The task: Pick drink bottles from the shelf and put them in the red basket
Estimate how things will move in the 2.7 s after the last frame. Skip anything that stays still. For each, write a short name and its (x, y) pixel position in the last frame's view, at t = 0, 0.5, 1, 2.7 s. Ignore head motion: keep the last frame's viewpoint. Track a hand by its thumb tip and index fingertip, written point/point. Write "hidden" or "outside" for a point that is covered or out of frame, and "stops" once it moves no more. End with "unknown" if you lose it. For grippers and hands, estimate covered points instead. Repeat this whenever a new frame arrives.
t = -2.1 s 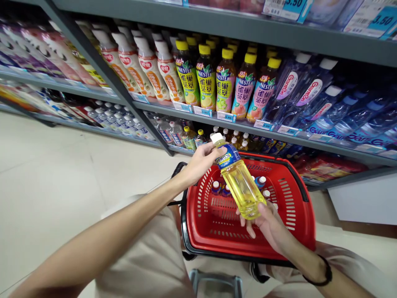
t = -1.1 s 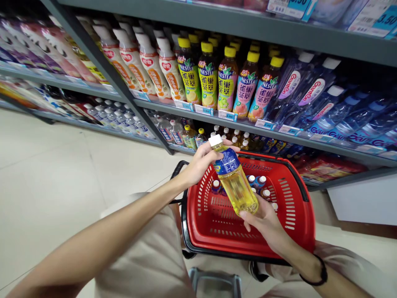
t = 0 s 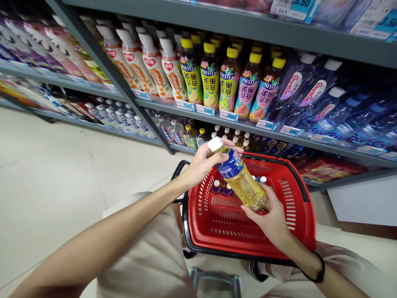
yellow drink bottle with blue label: (239, 176) (239, 174) (253, 175) (254, 205)
left hand: (231, 156)/(234, 146) (230, 151)/(233, 141) (236, 156)/(236, 143) (257, 207)/(252, 199)
right hand: (242, 207)/(253, 185) (249, 204)/(251, 189) (275, 187)/(254, 194) (279, 196)/(275, 198)

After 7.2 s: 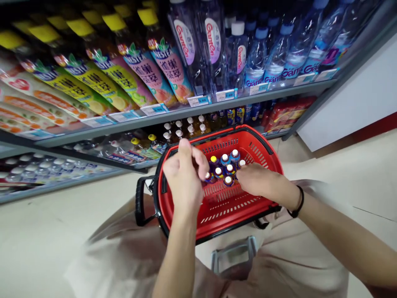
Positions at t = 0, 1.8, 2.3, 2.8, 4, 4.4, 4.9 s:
yellow-label tea bottle with white cap: hidden hidden (189, 152) (171, 170) (173, 168) (173, 167) (177, 171)

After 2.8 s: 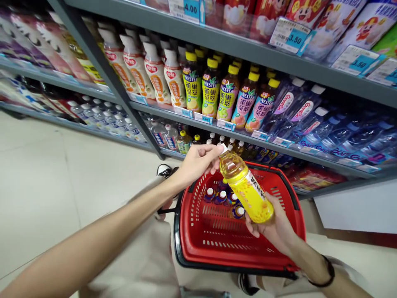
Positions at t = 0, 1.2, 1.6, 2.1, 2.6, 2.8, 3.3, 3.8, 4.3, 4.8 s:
yellow-label tea bottle with white cap: (246, 185) (242, 184) (242, 182) (241, 187) (239, 187) (241, 186) (248, 187) (242, 181) (237, 200) (225, 217)
left hand: (228, 147)/(220, 163) (232, 161)/(230, 160) (229, 159)/(228, 155) (236, 167)/(234, 161) (231, 160)/(225, 159) (230, 158)/(222, 161) (232, 158)/(219, 165) (229, 154)/(226, 156) (238, 185)/(231, 185) (225, 219)/(227, 211)
right hand: (263, 191)/(246, 208) (251, 212)/(256, 189) (258, 205)/(255, 188) (247, 217)/(252, 192) (254, 211)/(250, 193) (260, 202)/(247, 196) (266, 188)/(252, 216) (260, 201)/(259, 186) (244, 226)/(241, 197) (260, 222)/(260, 216)

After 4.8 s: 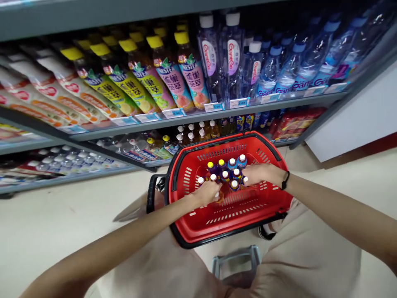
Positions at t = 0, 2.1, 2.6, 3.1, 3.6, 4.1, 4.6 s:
yellow-label tea bottle with white cap: hidden hidden (217, 130) (210, 134) (210, 164) (205, 165) (205, 166)

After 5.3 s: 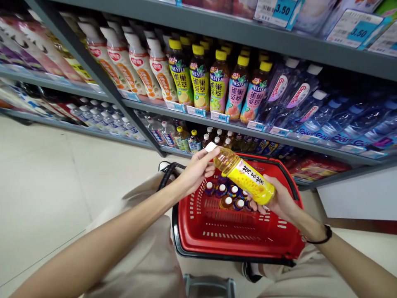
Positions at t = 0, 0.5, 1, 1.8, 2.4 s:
yellow-label tea bottle with white cap: (243, 175) (239, 169) (238, 168) stops
left hand: (224, 149)/(223, 150) (218, 145)/(220, 148) (215, 143)/(219, 149) (218, 145)/(218, 151) (217, 146)/(216, 150)
right hand: (262, 176)/(249, 188) (251, 193)/(256, 169) (254, 190)/(257, 173) (253, 187)/(250, 174) (250, 194)/(255, 174)

